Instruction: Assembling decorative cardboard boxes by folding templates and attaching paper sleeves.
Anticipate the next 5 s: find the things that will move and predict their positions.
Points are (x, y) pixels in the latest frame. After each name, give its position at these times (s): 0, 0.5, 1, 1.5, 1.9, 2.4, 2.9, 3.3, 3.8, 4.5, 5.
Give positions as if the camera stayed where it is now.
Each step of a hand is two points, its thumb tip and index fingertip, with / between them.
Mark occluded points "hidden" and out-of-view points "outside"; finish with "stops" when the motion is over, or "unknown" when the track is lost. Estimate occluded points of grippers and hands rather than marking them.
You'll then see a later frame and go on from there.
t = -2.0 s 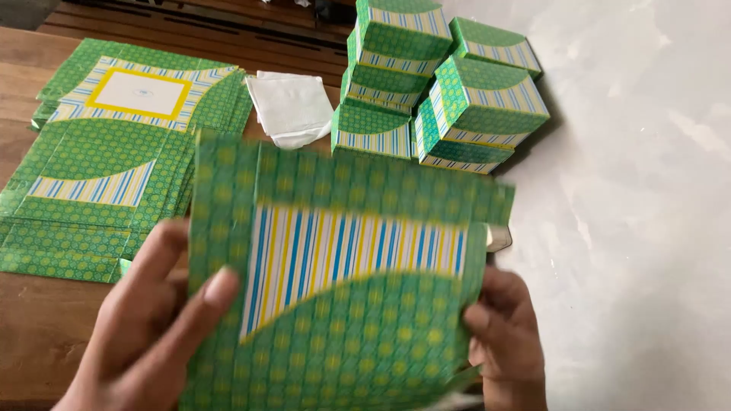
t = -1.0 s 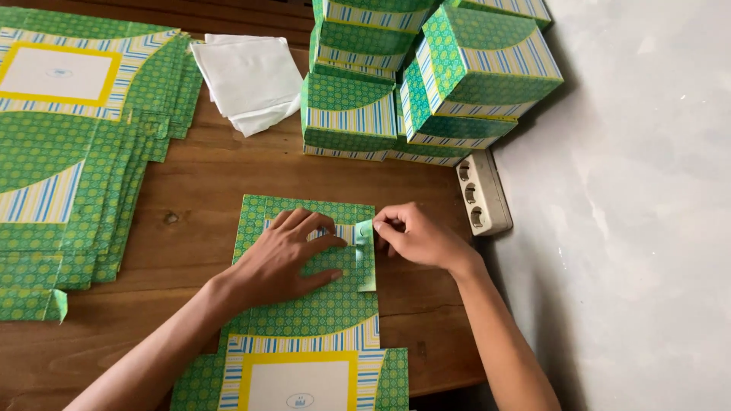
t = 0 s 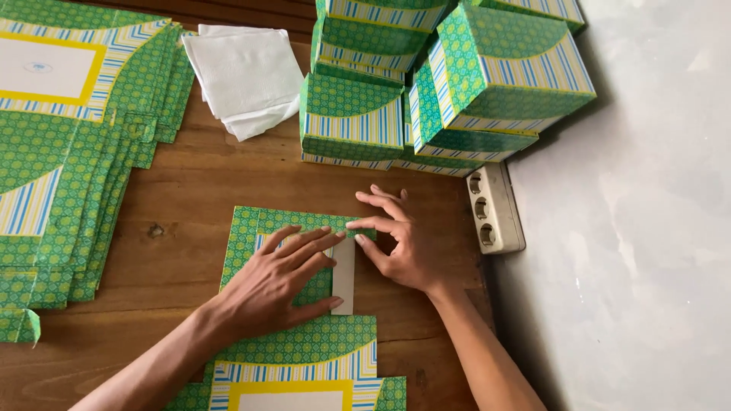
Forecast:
left hand: (341, 303)/(333, 269) (340, 305)/(336, 275) (338, 305)/(332, 279) (337, 305)/(331, 278) (336, 304)/(331, 278) (338, 305)/(332, 278) (339, 304)/(332, 278) (337, 304)/(333, 277) (338, 303)/(333, 278) (331, 295)/(329, 250) (254, 308)/(235, 216)
right hand: (357, 238)/(346, 229) (351, 238)/(343, 222) (343, 267)/(342, 225) (341, 321)/(339, 221) (339, 297)/(341, 221) (345, 236)/(340, 214) (339, 270)/(339, 214) (338, 323)/(335, 209) (338, 304)/(338, 209) (339, 293)/(336, 213) (341, 268)/(331, 212)

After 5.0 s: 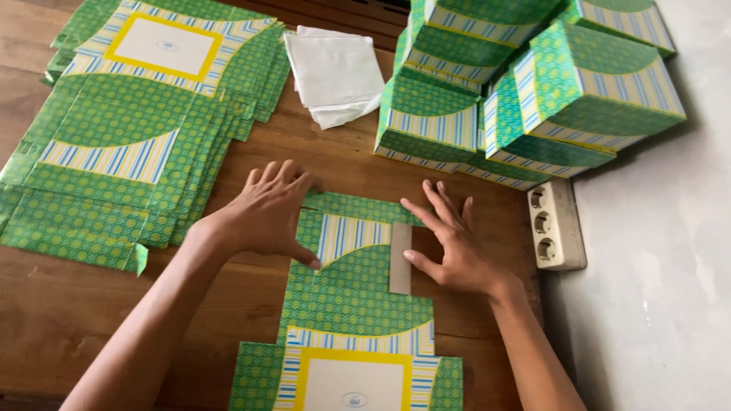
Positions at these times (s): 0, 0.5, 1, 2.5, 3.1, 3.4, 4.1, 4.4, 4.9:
green patterned cardboard box template: (358, 313) (359, 310) (376, 307) stops
left hand: (321, 278)/(312, 194) (335, 259)/(323, 185) (333, 212)/(311, 154) (343, 245)/(344, 190) (347, 270)/(336, 210) (343, 268)/(336, 208) (341, 207)/(340, 187) (337, 219)/(342, 187) (339, 282)/(340, 206)
right hand: (403, 256)/(399, 202) (410, 255)/(360, 237) (410, 240)/(374, 233) (369, 256)/(355, 227) (360, 265)/(354, 230) (356, 274)/(353, 227) stops

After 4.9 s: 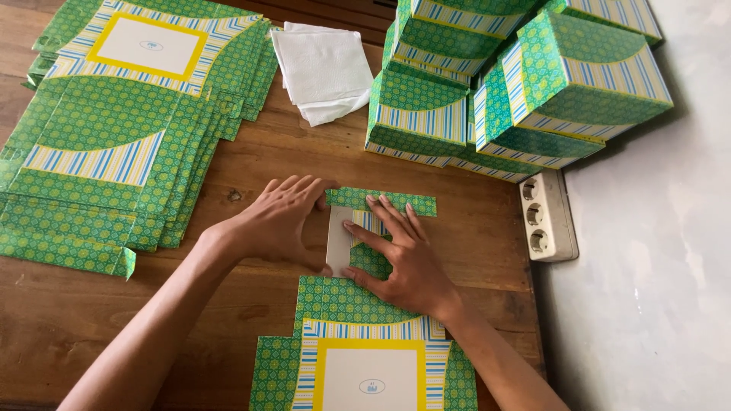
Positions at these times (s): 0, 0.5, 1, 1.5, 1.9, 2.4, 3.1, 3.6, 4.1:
green patterned cardboard box template: (369, 307) (368, 308) (360, 309) (361, 351) (424, 339) (414, 291) (386, 294) (385, 301) (399, 295)
left hand: (329, 280)/(328, 203) (331, 221)/(334, 190) (327, 252)/(335, 200) (299, 166)/(329, 146) (335, 250)/(368, 237) (366, 232)/(382, 219) (350, 221)/(345, 208) (353, 225)/(339, 223) (389, 263)/(383, 226)
right hand: (345, 272)/(344, 225) (345, 273)/(343, 227) (345, 258)/(354, 238) (340, 271)/(347, 278) (514, 264)/(494, 257) (474, 243)/(465, 241) (447, 248)/(449, 248) (425, 259)/(433, 247) (476, 243)/(471, 240)

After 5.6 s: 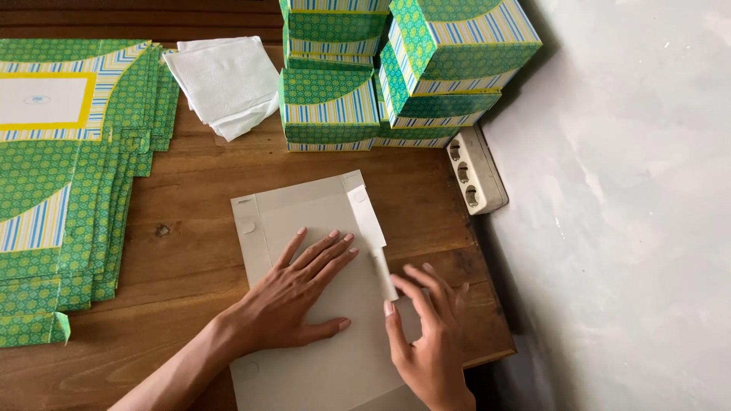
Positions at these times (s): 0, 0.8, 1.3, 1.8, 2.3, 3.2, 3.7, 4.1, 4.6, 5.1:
left hand: (350, 324)/(358, 250) (354, 325)/(364, 286) (354, 327)/(361, 289) (355, 325)/(361, 291) (354, 325)/(362, 299) stops
right hand: (391, 307)/(389, 282) (385, 334)/(375, 309) (380, 303)/(385, 298) (374, 279)/(389, 271) (366, 253)/(389, 230) (375, 286)/(404, 258) (359, 245)/(396, 226) (373, 275)/(395, 231) (385, 306)/(403, 235) (373, 285)/(401, 227)

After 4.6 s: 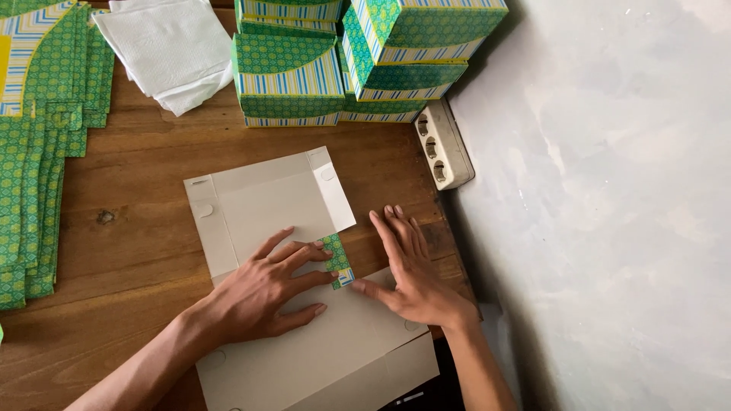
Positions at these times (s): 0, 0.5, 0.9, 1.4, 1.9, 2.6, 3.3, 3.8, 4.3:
left hand: (326, 305)/(334, 279) (326, 303)/(332, 280) (326, 305)/(334, 279) (321, 303)/(331, 281) (245, 371)/(195, 314) (281, 351)/(262, 288) (235, 256)/(229, 245) (242, 271)/(230, 244) (263, 310)/(232, 241)
right hand: (355, 285)/(371, 213) (342, 265)/(369, 205) (332, 225)/(364, 180) (343, 270)/(360, 207) (348, 285)/(334, 244) (264, 255)/(241, 241) (263, 260)/(229, 216) (262, 261)/(230, 217) (261, 261)/(234, 220)

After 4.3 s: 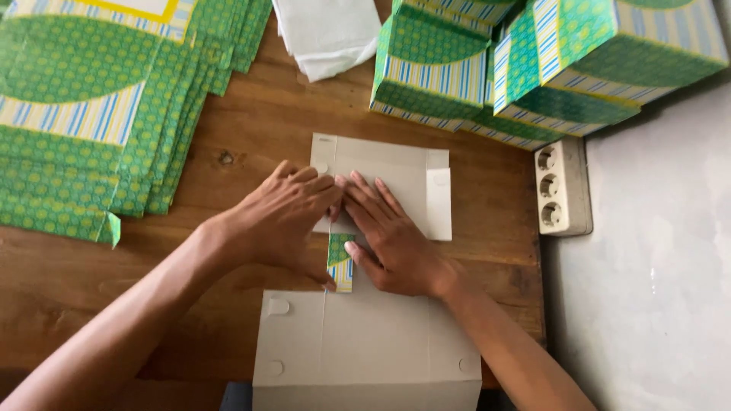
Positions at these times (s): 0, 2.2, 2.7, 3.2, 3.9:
left hand: (337, 295)/(324, 216) (335, 265)/(328, 220) (333, 247)/(323, 216) (332, 246)/(323, 213) (336, 295)/(331, 215)
right hand: (348, 247)/(335, 198) (370, 294)/(375, 276) unknown

